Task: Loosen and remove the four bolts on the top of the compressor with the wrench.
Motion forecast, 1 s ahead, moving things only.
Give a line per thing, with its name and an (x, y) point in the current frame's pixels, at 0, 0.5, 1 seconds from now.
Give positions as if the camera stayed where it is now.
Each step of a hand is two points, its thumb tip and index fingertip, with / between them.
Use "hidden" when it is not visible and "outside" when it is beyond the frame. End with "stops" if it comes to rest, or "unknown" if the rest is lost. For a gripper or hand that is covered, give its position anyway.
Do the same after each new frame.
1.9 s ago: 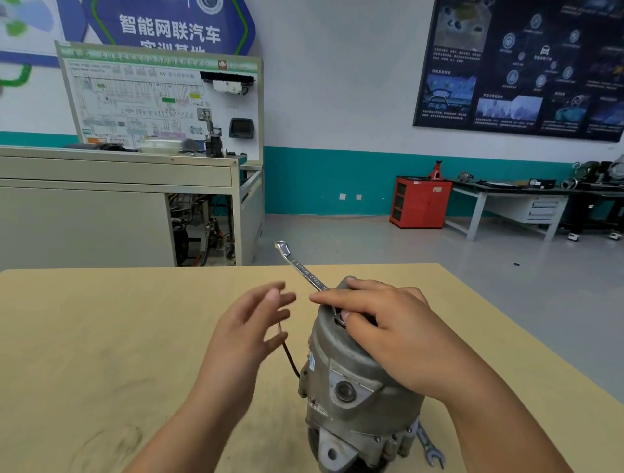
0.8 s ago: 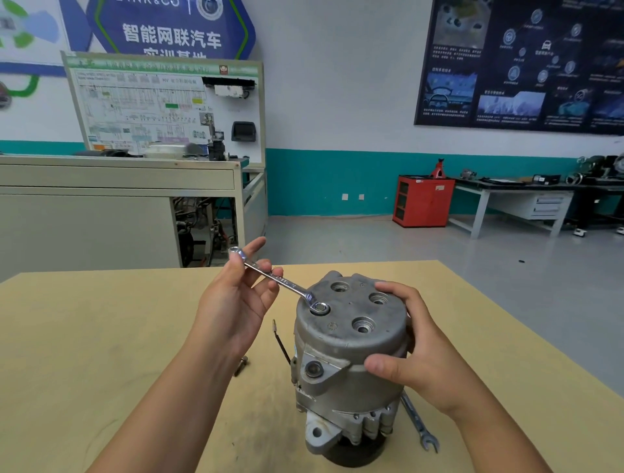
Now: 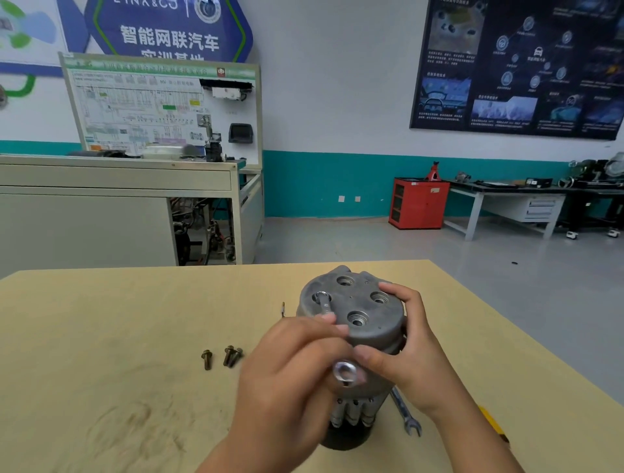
silver double ring wrench: (331, 327) (389, 308) (420, 269)
left hand: (351, 345)/(353, 346) (452, 358)/(422, 348) (436, 278)/(411, 269)

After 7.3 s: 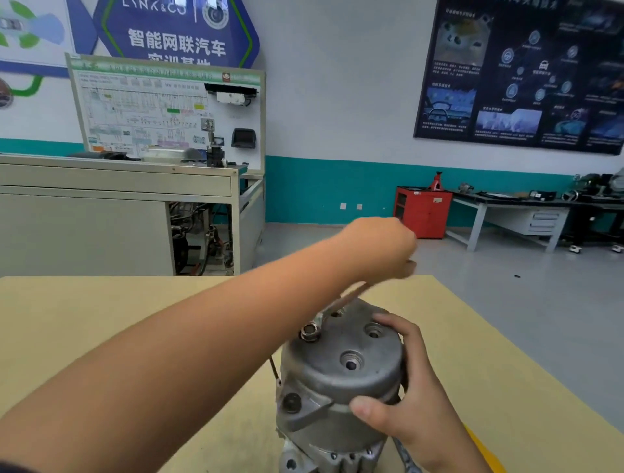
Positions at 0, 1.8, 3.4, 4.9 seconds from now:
gray metal compressor with pulley: (339, 400) (349, 390) (334, 395) (336, 392)
silver double ring wrench: (355, 294) (302, 277) (343, 290) (339, 288)
short hex flange bolt: (309, 334) (322, 332) (303, 332) (305, 335)
left hand: (395, 227)/(375, 232) (319, 222)/(290, 243) (394, 263)/(368, 263) (385, 247)/(356, 253)
right hand: (351, 415)/(369, 318) (367, 413)/(378, 321) (346, 414)/(358, 317) (349, 413)/(361, 321)

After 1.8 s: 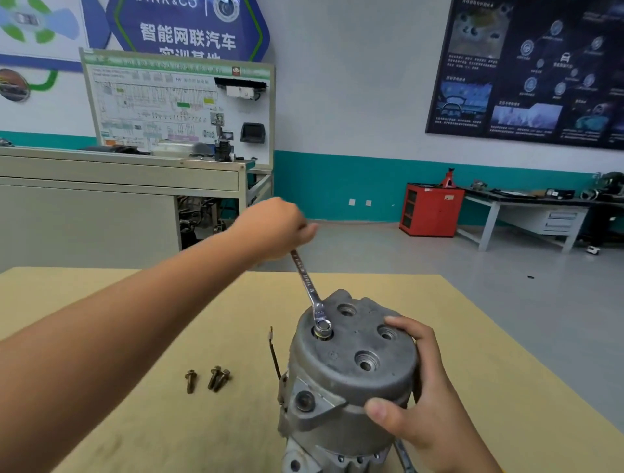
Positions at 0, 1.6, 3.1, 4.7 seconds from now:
gray metal compressor with pulley: (346, 395) (329, 400) (331, 395) (333, 403)
silver double ring wrench: (303, 274) (345, 289) (340, 286) (310, 278)
short hex flange bolt: (323, 332) (303, 331) (305, 335) (303, 326)
left hand: (322, 219)/(291, 239) (399, 262)/(371, 262) (390, 245)/(359, 251) (328, 224)/(311, 238)
right hand: (364, 419)/(378, 323) (342, 419)/(359, 318) (345, 419)/(361, 322) (345, 416)/(365, 318)

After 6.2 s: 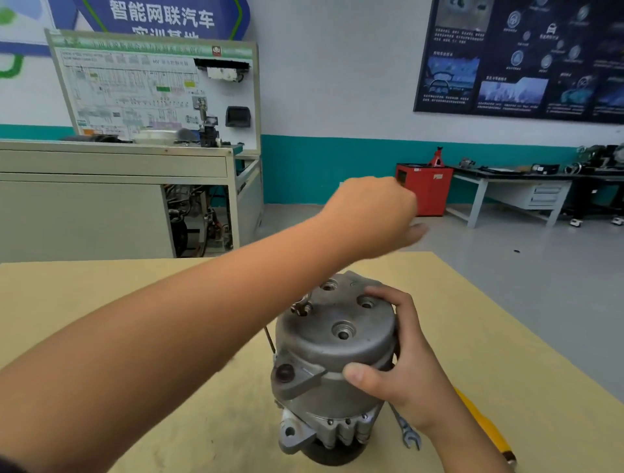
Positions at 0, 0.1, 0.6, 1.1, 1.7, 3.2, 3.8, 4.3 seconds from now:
gray metal compressor with pulley: (331, 371) (333, 369) (342, 366) (321, 395) (338, 369) stops
silver double ring wrench: (309, 295) (337, 256) (255, 286) (281, 334) (393, 308) (368, 263) (375, 268) (365, 287)
short hex flange bolt: (300, 308) (300, 305) (317, 302) (314, 306) (317, 297) (295, 285) (202, 351) (204, 360)
left hand: (428, 214)/(386, 222) (397, 202)/(359, 213) (251, 261)/(197, 293) (286, 344)/(297, 307) (325, 306)/(321, 270) (299, 279)/(308, 270) (207, 330)/(202, 346) (206, 339)/(202, 352)
right hand: (344, 382)/(362, 291) (345, 383)/(361, 292) (363, 380)/(378, 293) (299, 329)/(302, 271) (348, 274)/(335, 298) (399, 250)/(380, 256) (403, 256)/(389, 264) (389, 264)/(381, 277)

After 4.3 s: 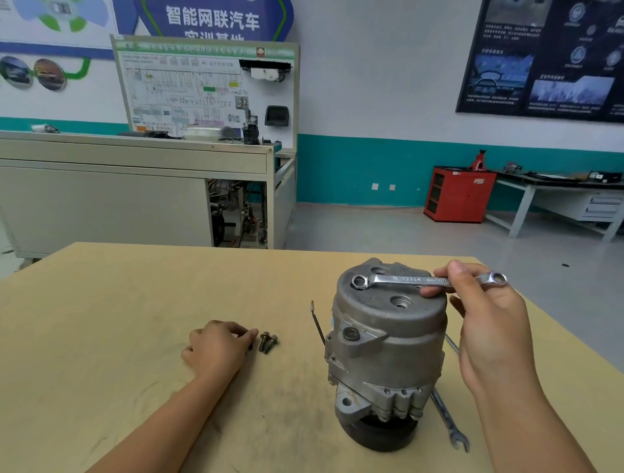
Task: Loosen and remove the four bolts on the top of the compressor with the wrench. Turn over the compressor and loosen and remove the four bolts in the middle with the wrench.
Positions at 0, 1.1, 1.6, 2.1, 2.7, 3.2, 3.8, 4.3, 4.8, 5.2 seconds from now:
gray metal compressor with pulley: (385, 354) (389, 361) (384, 353) (383, 354) (381, 350) (378, 368) (363, 376) (358, 377) (357, 379) (363, 395)
silver double ring wrench: (429, 281) (510, 320) (487, 398) (463, 400) stops
left hand: (254, 323)/(250, 335) (446, 426)/(329, 310) (384, 386)/(361, 324) (378, 403)/(353, 310) (380, 417)/(340, 302) (373, 415)/(321, 311) (347, 377)/(333, 329) (338, 378)/(331, 341) (329, 383)/(289, 389) (323, 387)/(284, 403)
right hand: (450, 261)/(443, 273) (509, 319)/(504, 316) (473, 380)/(460, 364) (467, 362)/(464, 339) (402, 385)/(417, 304) (395, 379)/(427, 313) (393, 391)/(387, 348) (392, 373)/(384, 349) (407, 371)/(410, 380) (417, 383)/(410, 384)

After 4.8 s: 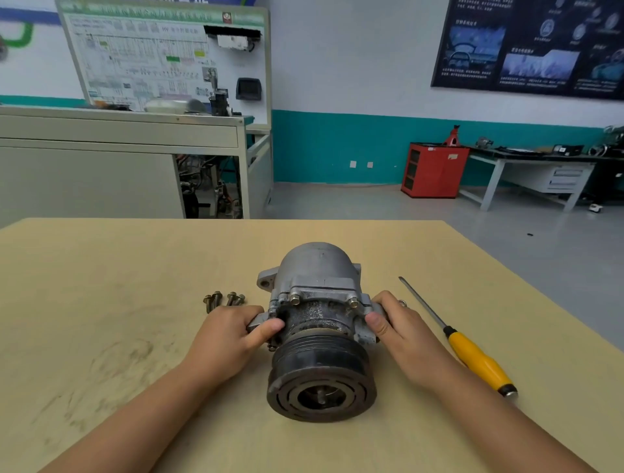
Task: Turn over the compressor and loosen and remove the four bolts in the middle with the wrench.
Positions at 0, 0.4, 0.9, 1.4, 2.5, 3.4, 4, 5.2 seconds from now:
gray metal compressor with pulley: (318, 322) (322, 335) (324, 291) (311, 284) stops
silver open-end wrench: (410, 342) (410, 342) (410, 342) (410, 342) (383, 329) (391, 211) (373, 233) (393, 224)
left hand: (284, 320)/(252, 337) (280, 326)/(246, 349) (273, 274)/(251, 303) (273, 253)/(248, 284) (253, 238)/(254, 257) (315, 317)/(279, 249) (307, 309)/(283, 249) (306, 309)/(280, 250)
right hand: (364, 309)/(370, 321) (371, 317)/(369, 323) (363, 266)/(369, 299) (351, 263)/(350, 289) (383, 333)/(391, 332) (387, 234)/(378, 246) (365, 244)/(372, 237) (415, 204)/(392, 223)

